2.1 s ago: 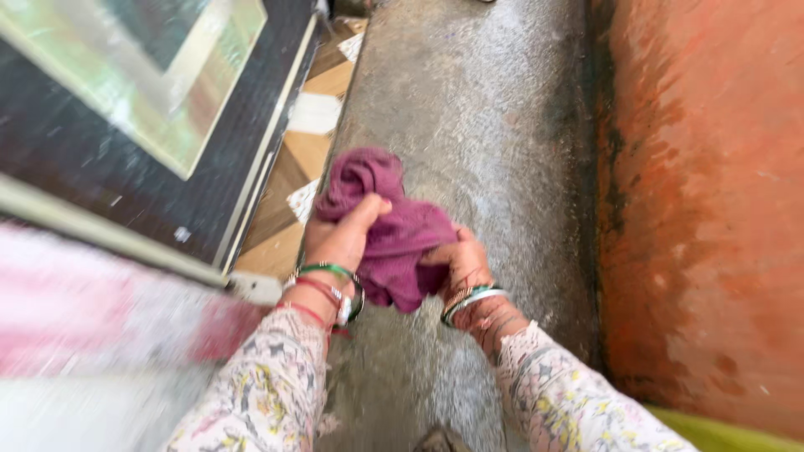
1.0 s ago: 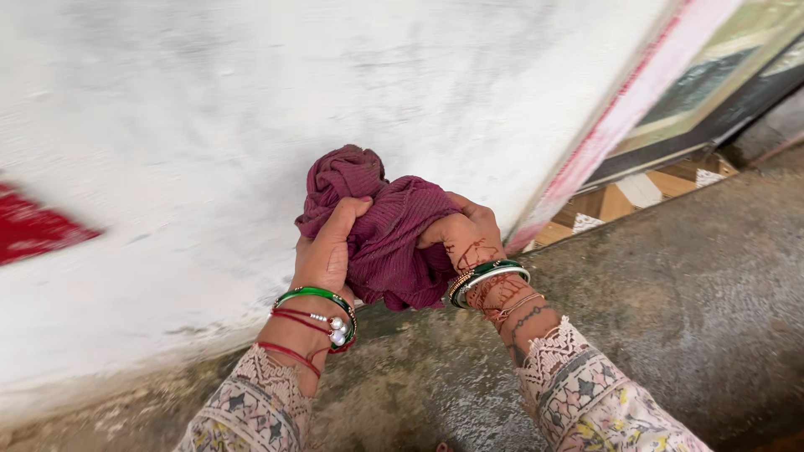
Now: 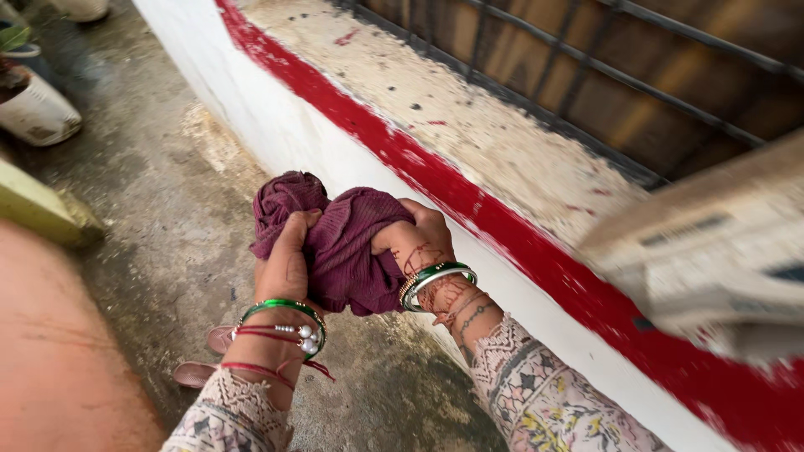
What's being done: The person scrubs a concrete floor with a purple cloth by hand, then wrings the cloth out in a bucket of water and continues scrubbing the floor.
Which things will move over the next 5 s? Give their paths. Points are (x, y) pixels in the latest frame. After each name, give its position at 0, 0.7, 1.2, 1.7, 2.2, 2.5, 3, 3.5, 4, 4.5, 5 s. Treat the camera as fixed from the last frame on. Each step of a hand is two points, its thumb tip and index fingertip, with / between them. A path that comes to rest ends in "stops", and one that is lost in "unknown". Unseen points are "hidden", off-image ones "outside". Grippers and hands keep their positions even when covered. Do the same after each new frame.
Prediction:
purple cloth: (342, 241) (317, 268) (323, 281) (325, 279) (291, 284) (224, 287) (174, 284) (205, 247) (227, 230) (267, 207) (291, 213)
left hand: (304, 211)/(308, 216) (289, 239)/(287, 239) (300, 253)/(286, 246) (300, 256)/(286, 251) (268, 265)/(258, 252) (191, 273)/(180, 266) (139, 271)/(135, 267) (179, 233)/(176, 230) (202, 213)/(200, 208) (247, 187)/(237, 187) (273, 197)/(268, 184)
right hand: (377, 246)/(374, 218) (354, 269)/(352, 241) (363, 286)/(364, 256) (359, 290)/(384, 246) (329, 299)/(339, 268) (265, 297)/(276, 267) (213, 285)/(228, 263) (231, 257)/(243, 237) (254, 242)/(267, 224) (290, 216)/(306, 197) (312, 200)/(322, 192)

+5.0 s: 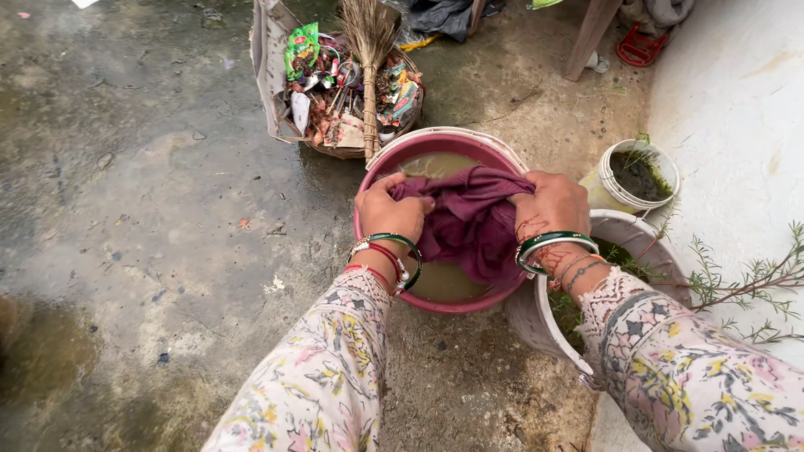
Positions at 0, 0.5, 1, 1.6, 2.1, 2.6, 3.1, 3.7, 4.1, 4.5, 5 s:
purple cloth: (467, 218) (440, 236) (440, 184) (467, 182) (439, 160) (374, 277) (399, 268) (568, 184) (472, 251) (426, 274) (396, 280)
left hand: (430, 201)/(401, 183) (402, 291)/(398, 254) (406, 316)/(391, 303) (423, 293)/(405, 242) (426, 201)/(402, 178) (376, 297)/(373, 270) (389, 280)/(389, 262) (476, 313)/(436, 226) (452, 253)/(439, 195) (407, 301)/(415, 250) (384, 298)/(383, 271)
right hand: (510, 193)/(515, 177) (484, 266)/(491, 212) (446, 297)/(455, 303) (486, 79)/(482, 61) (443, 74)/(397, 9) (391, 280)/(375, 260) (411, 310)/(413, 272) (657, 182)/(643, 150) (497, 249)/(497, 220) (437, 324)/(442, 266) (433, 337)/(446, 297)

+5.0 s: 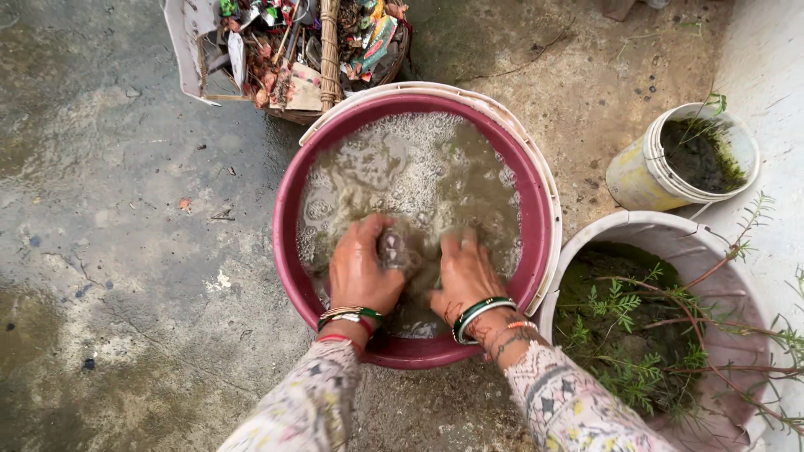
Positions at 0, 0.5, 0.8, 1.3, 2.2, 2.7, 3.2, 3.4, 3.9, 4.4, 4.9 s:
purple cloth: (402, 246) (443, 263) (438, 257) (475, 249) (373, 341) (395, 304) (393, 296) (405, 287) (440, 253) (510, 203) (523, 276)
left hand: (392, 264)/(389, 237) (458, 293)/(433, 230) (408, 314)/(362, 235) (411, 235)/(402, 202) (298, 291)/(384, 238) (395, 183)/(448, 198) (433, 281)/(452, 259) (444, 260)/(446, 262) (436, 156)/(458, 171) (461, 194)/(457, 149) (498, 260)/(492, 205)
right hand: (441, 301)/(452, 261) (457, 260)/(471, 234) (487, 247)/(503, 221) (522, 278)/(524, 251) (329, 391)/(356, 319) (365, 430)/(361, 379) (372, 404)/(366, 382) (373, 381)/(383, 372) (432, 344)/(451, 303) (552, 255)/(599, 181) (585, 322)/(584, 266)

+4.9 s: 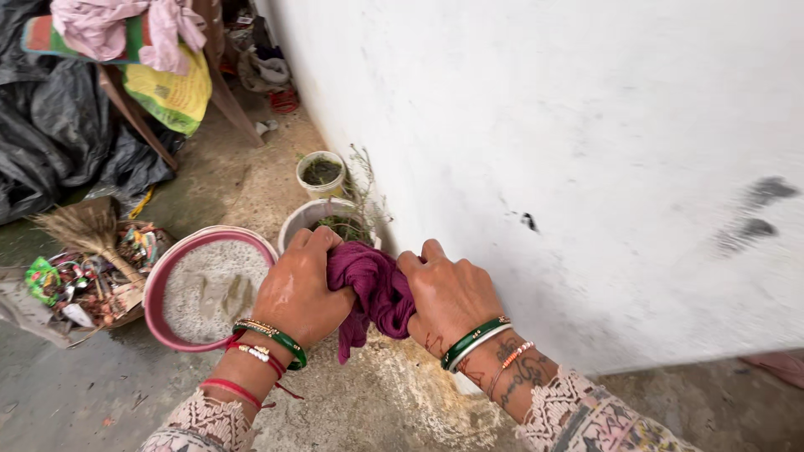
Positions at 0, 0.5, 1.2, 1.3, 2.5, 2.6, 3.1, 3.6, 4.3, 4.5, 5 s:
purple cloth: (372, 286) (403, 294) outside outside outside outside outside outside outside outside outside
left hand: (350, 280)/(336, 242) (381, 284)/(377, 254) outside outside outside outside outside outside outside outside outside
right hand: (425, 307)/(413, 267) (467, 320)/(451, 283) outside outside outside outside outside outside outside outside outside

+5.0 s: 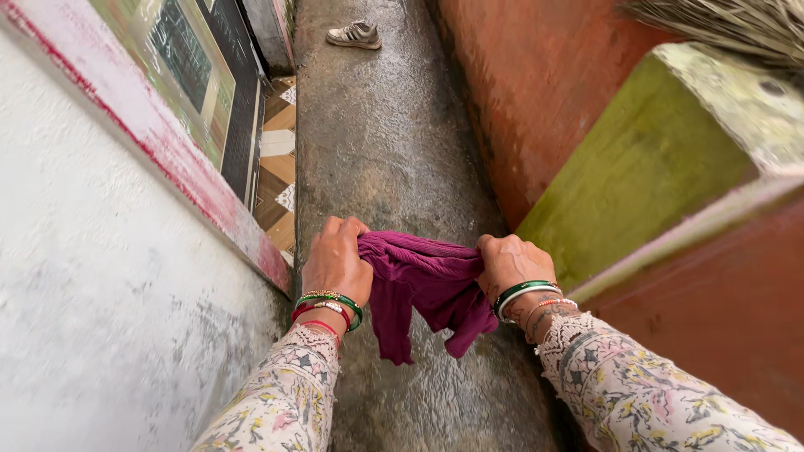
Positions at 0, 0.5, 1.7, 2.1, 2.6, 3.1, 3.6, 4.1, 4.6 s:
purple cloth: (425, 279) (402, 172) (380, 149) (380, 149) (382, 179) (376, 182) (365, 200) (359, 188) (362, 189)
left hand: (354, 258)/(362, 232) (348, 154)/(354, 140) (369, 162)/(367, 134) (384, 182)/(377, 158) (388, 189)/(384, 173) (378, 201)/(378, 186) (371, 232)/(368, 210) (360, 187)/(360, 172) (366, 210)/(362, 194)
right hand: (487, 271)/(487, 256) (454, 165)/(452, 153) (404, 157)/(408, 135) (395, 179)/(403, 155) (385, 188)/(391, 167) (380, 203)/(388, 184) (373, 226)/(371, 203) (363, 183)/(365, 167) (371, 207)/(371, 187)

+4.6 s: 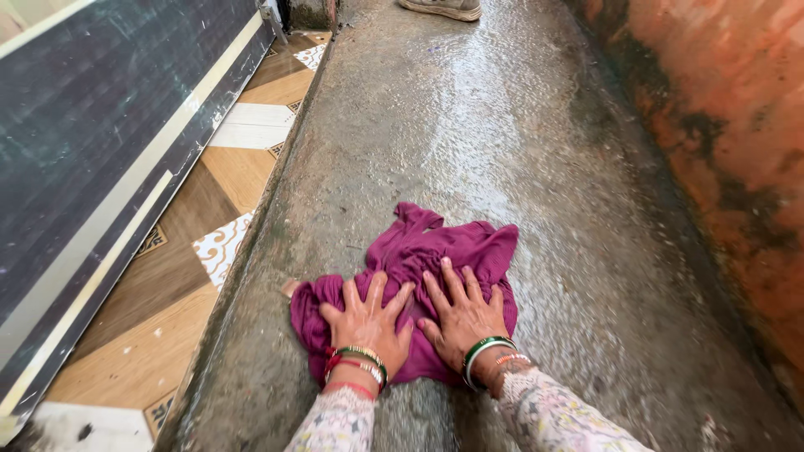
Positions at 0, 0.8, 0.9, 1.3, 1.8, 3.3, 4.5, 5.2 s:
purple cloth: (412, 291) (376, 276) (363, 259) (288, 269) (306, 365) (446, 290) (538, 393) (639, 396)
left hand: (408, 328)/(407, 284) (440, 267)/(443, 226) (416, 240)/(414, 204) (299, 246)/(285, 206) (343, 371)/(326, 321) (479, 278)/(477, 241) (550, 412)/(548, 344) (744, 406)/(747, 370)
right hand: (422, 322)/(429, 271) (496, 316)/(532, 278) (490, 318)/(531, 280) (489, 319)/(531, 284) (466, 343)/(501, 306) (499, 424)/(539, 391) outside outside

